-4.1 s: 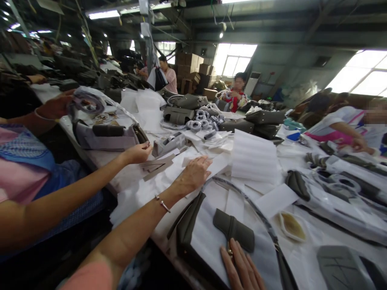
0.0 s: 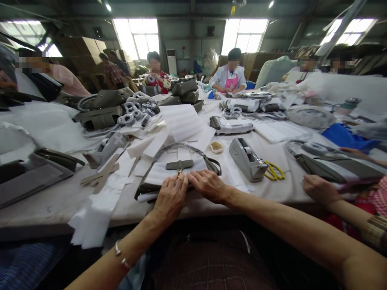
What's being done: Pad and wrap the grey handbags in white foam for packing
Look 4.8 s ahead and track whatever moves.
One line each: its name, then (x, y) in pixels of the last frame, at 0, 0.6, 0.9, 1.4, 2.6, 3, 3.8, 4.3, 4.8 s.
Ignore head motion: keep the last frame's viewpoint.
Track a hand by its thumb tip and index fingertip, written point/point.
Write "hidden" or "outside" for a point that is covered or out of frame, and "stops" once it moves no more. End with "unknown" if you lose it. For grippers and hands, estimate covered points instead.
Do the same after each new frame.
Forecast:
grey handbag with gold clasp: (177, 173) (176, 175) (176, 173) (176, 173) (174, 166) (174, 167) (183, 171) stops
white foam tube: (184, 193) (183, 189) (185, 187) (184, 185) (177, 174) (177, 174) hidden hidden hidden
thin white wrapping strip: hidden (237, 180) (237, 180) (234, 177) (201, 189) (198, 194) (208, 196) (205, 156) (201, 151)
left hand: (181, 187)/(187, 176) (175, 187)/(182, 180) (174, 187)/(182, 179) (172, 187)/(181, 177) (166, 179)/(168, 168) (167, 179)/(168, 168) (190, 187)/(198, 177) (192, 191)/(199, 182) (192, 191)/(198, 181)
right hand: (193, 181)/(188, 175) (212, 149)/(212, 142) (215, 150)/(215, 148) (221, 173)/(222, 170) (215, 156)/(215, 153) (208, 175)/(205, 175) (200, 152)/(197, 153) (201, 156)/(206, 159) (196, 152)/(202, 154)

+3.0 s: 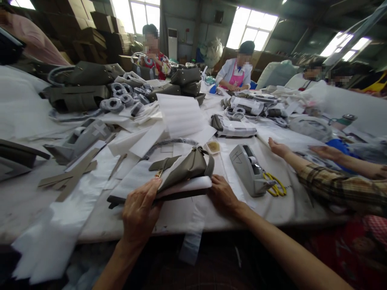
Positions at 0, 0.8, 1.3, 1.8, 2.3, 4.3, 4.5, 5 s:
grey handbag with gold clasp: (169, 177) (179, 182) (180, 184) stops
thin white wrapping strip: (197, 217) (208, 219) (205, 161) (200, 155) (204, 169) (206, 160) (210, 164) (204, 178)
left hand: (159, 193)/(161, 181) (186, 203)/(197, 193) (189, 208)/(198, 198) (188, 208)/(197, 197) (189, 205)/(197, 194) (198, 206)/(203, 194) stops
right hand: (207, 185)/(203, 184) (202, 161)/(198, 160) (199, 161)/(204, 164) (194, 156)/(201, 159) (201, 171)/(200, 168) (203, 152)/(204, 156) (209, 160)/(212, 163) (204, 193)/(205, 197)

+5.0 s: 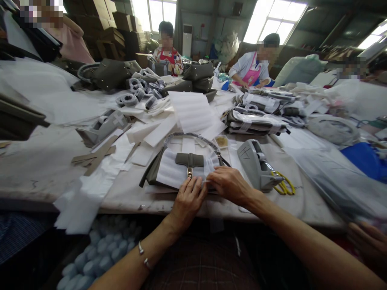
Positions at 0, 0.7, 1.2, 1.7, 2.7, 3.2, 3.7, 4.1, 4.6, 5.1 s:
thin white wrapping strip: (209, 168) (212, 178) (212, 176) (215, 170) (218, 221) (216, 177) (214, 175) (214, 175) (214, 176) (216, 179)
left hand: (202, 193)/(208, 184) (202, 196)/(211, 184) (204, 195)/(212, 184) (204, 199)/(212, 188) (206, 193)/(214, 186) (206, 194)/(213, 187) (211, 194)/(212, 190) (202, 194)/(211, 189) (200, 193)/(210, 190) (210, 193)/(211, 194)
right hand: (208, 180)/(209, 185) (206, 164)/(204, 163) (207, 159)/(204, 160) (215, 189)/(208, 187) (227, 236)/(215, 236) (213, 187)/(211, 188) (215, 192)/(211, 190) (218, 195)/(212, 188) (214, 200)/(210, 198) (221, 213)/(217, 210)

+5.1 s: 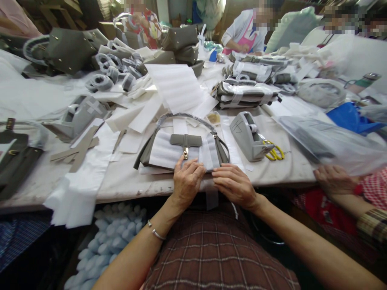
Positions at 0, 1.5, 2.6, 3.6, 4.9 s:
right hand: (217, 185)/(212, 183) (201, 161)/(203, 165) (216, 141)/(216, 136) (277, 144)/(277, 148) (201, 153)/(193, 148)

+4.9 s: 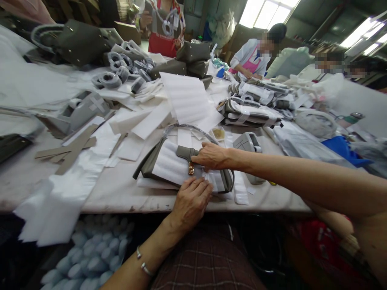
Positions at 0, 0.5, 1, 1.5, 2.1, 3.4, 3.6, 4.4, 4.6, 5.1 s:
thin white wrapping strip: (210, 175) (212, 176) (209, 173) (210, 172) hidden (215, 169) (216, 169) (218, 167) (220, 163) (212, 175)
left hand: (210, 193)/(214, 186) (209, 194)/(214, 187) (210, 194)/(215, 187) (210, 193)/(215, 187) (209, 195)/(215, 188) (164, 194)/(173, 184) (161, 193)/(169, 185) (159, 191)/(171, 176) (160, 194)/(174, 174) (157, 191)/(168, 181)
right hand: (204, 169)/(196, 162) (205, 170)/(196, 153) (209, 164)/(198, 154) (204, 154)/(202, 151) (194, 171)/(194, 154) (189, 188)/(179, 174) (185, 189)/(178, 175) (178, 192)/(173, 168) (181, 180)/(173, 166) (192, 155)/(189, 146)

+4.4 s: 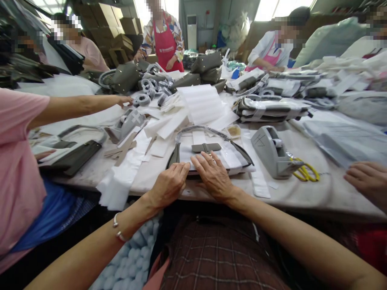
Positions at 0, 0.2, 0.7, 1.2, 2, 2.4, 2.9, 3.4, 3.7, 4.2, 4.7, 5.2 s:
grey handbag with gold clasp: (209, 158) (208, 156) (201, 158) (197, 157) (197, 150) (196, 150) (194, 149) (190, 144) (182, 140) (203, 162) (213, 168) (216, 167)
white foam tube: hidden hidden hidden (206, 173) (200, 161) (199, 160) (200, 156) (195, 151) (185, 141) (212, 178) hidden hidden
thin white wrapping strip: (231, 157) (233, 153) (226, 165) (217, 159) (205, 147) (205, 145) (203, 143) (198, 141) (185, 137) (225, 160) (234, 164) (237, 166)
thin white wrapping strip: hidden hidden hidden hidden (253, 161) (253, 165) (213, 172) (203, 192) (204, 191) (203, 166) (203, 146) (200, 146)
left hand: (182, 177)/(190, 165) (182, 178)/(192, 163) (180, 176)/(188, 168) (167, 176)/(173, 165) (166, 172)/(165, 163) (166, 173)/(165, 163) (166, 172)/(163, 162) (165, 171)/(161, 162) (163, 169)/(155, 162) (174, 180)/(181, 171) (194, 192)/(202, 186) (197, 187)/(205, 181)
right hand: (197, 180)/(192, 158) (199, 169)/(191, 157) (206, 146)/(203, 140) (230, 137)/(231, 133) (250, 162)/(250, 165) (251, 160)/(250, 163) (217, 195)/(216, 192) (192, 168)/(193, 157) (192, 176)/(189, 158) (234, 135)/(228, 141) (209, 146)/(209, 147) (203, 151)/(204, 150)

